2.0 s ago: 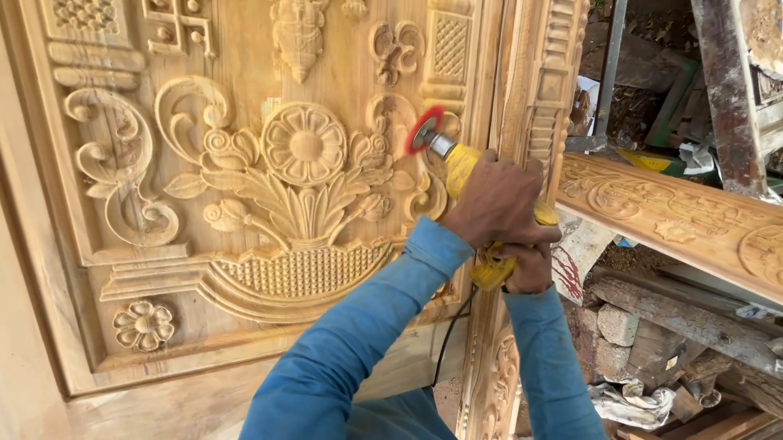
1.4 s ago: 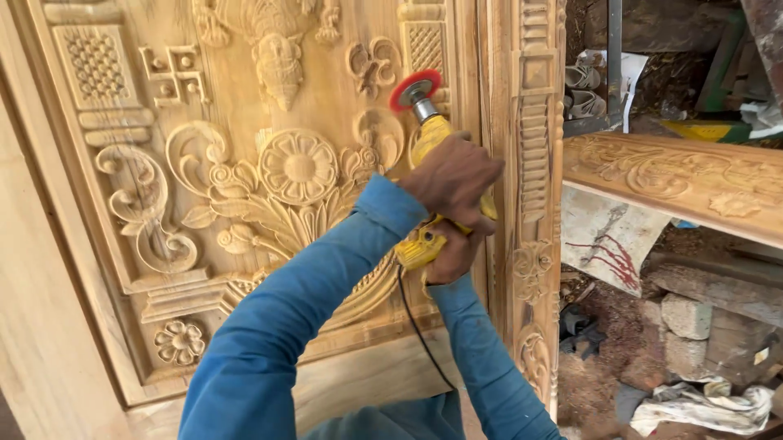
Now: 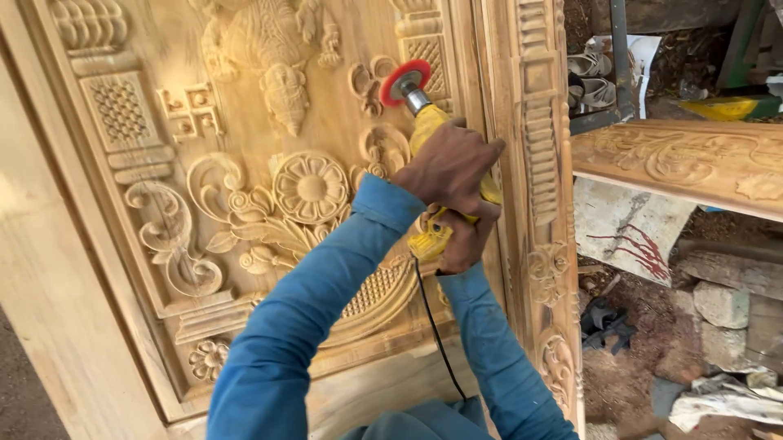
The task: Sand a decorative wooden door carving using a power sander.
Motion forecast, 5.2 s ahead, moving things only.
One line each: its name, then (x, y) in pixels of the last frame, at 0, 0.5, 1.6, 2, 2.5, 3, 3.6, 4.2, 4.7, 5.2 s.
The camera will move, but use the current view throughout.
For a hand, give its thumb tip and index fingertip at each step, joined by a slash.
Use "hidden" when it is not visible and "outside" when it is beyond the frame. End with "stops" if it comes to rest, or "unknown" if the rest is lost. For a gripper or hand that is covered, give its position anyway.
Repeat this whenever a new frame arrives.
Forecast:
yellow corded drill with red sanding wheel: (440, 144) (447, 69) (450, 140) (486, 172) (472, 189) (477, 232) outside outside outside outside
left hand: (491, 214)/(475, 166) (511, 117)/(481, 86) (513, 193)/(492, 146) (542, 228)/(520, 183) (523, 256)/(505, 211) (534, 303)/(518, 254) outside outside outside outside
right hand: (446, 214)/(465, 195) (459, 133)/(464, 117) (455, 201)/(458, 180) (485, 224)/(484, 215) (460, 244)/(471, 221) (482, 284)/(500, 259) outside outside unknown

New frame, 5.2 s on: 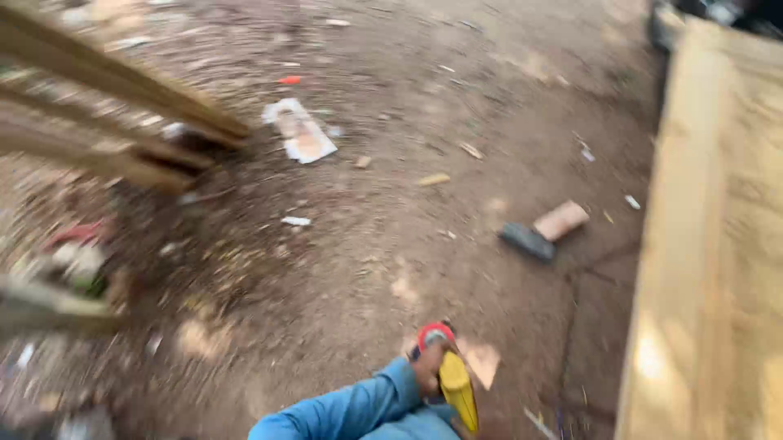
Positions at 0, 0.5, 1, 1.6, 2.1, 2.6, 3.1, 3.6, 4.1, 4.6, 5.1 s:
yellow corded drill with red sanding wheel: (455, 379) (520, 225) (663, 125) outside outside outside outside outside outside outside outside
left hand: (459, 346)/(465, 354) (533, 198)/(538, 206) (692, 119)/(691, 128) outside outside outside outside outside outside outside outside

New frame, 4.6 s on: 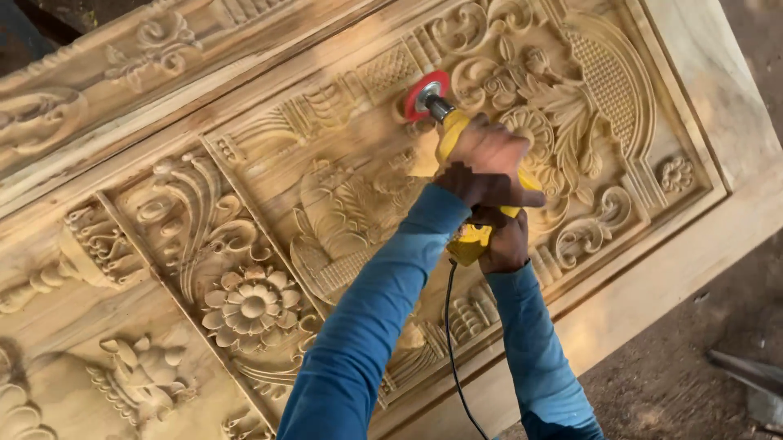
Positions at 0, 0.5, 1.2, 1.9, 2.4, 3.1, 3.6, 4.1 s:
yellow corded drill with red sanding wheel: (471, 149) (482, 140) (491, 150) (465, 153) (476, 164) (518, 106) (508, 130) (538, 136)
left hand: (544, 197)/(521, 147) (556, 189)/(519, 150) (555, 199)/(530, 165) (539, 217)/(503, 166) (555, 219)/(519, 175) (597, 155)/(562, 118) (584, 173)/(553, 134) (619, 196)/(589, 144)
right hand: (469, 223)/(470, 216) (487, 220)/(485, 215) (491, 229)/(494, 217) (466, 231)/(467, 222) (480, 238)/(481, 220) (530, 189)/(531, 171) (515, 210)/(509, 198) (539, 220)/(541, 202)

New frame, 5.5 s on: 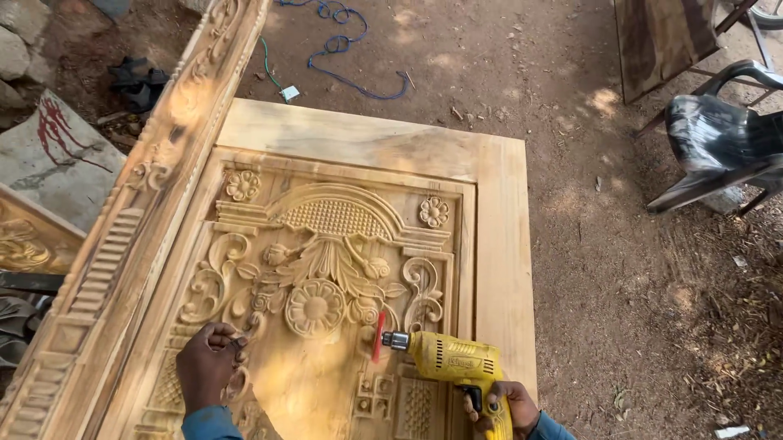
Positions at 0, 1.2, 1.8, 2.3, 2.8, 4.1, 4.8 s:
yellow corded drill with red sanding wheel: (455, 359) (465, 347) (464, 346) (443, 343) (311, 319) (321, 417) outside
left hand: (243, 340)/(228, 333) (282, 416)/(258, 402) (320, 288)/(276, 280) (358, 356)/(362, 358) (295, 289)/(302, 295) (287, 403)/(303, 388) outside
right hand: (490, 396)/(458, 390) (499, 381)/(463, 373) (494, 381)/(465, 372) (463, 395)/(446, 376) (323, 363)/(327, 346) outside/(338, 423) outside

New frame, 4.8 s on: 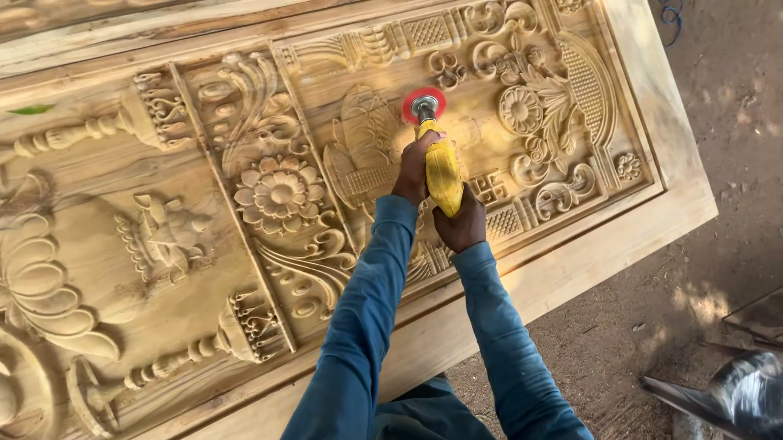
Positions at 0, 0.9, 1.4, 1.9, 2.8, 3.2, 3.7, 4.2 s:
yellow corded drill with red sanding wheel: (440, 166) (478, 202) (380, 269) (367, 284) (359, 384) (357, 360) (365, 310) (360, 314)
left hand: (439, 133)/(448, 137) (485, 173)/(485, 174) (378, 238)/(388, 237) (361, 255)/(375, 254) (364, 362)/(361, 349) (345, 373)/(337, 355) (414, 354)/(380, 314) (415, 330)/(375, 303)
right hand: (436, 206)/(447, 186) (469, 240)/(480, 222) (385, 304)/(398, 283) (370, 323)/(381, 301) (358, 428)/(375, 395) (376, 408)/(373, 378) (414, 360)/(406, 321) (407, 342)/(392, 311)

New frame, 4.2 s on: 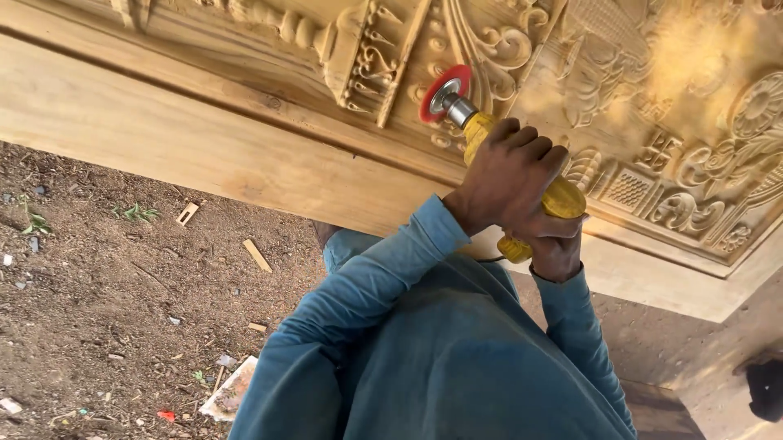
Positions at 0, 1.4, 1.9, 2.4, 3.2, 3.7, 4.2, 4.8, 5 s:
yellow corded drill with red sanding wheel: (508, 159) (421, 197) (462, 134) (471, 139) (481, 147) (506, 140) (512, 181) (479, 205) (513, 190)
left hand: (582, 223)/(550, 163) (456, 278)/(452, 220) (511, 216)/(496, 152) (557, 192)/(513, 146) (569, 193)/(520, 155) (593, 202)/(556, 161) (569, 242)/(546, 203) (525, 286)/(506, 228) (542, 272)/(542, 224)
right hand: (521, 223)/(525, 184) (412, 259)/(429, 233) (450, 219)/(450, 214) (492, 218)/(484, 211) (491, 224)/(491, 209) (503, 216)/(506, 202) (491, 249)/(500, 219) (444, 265)/(457, 244) (459, 251)/(467, 245)

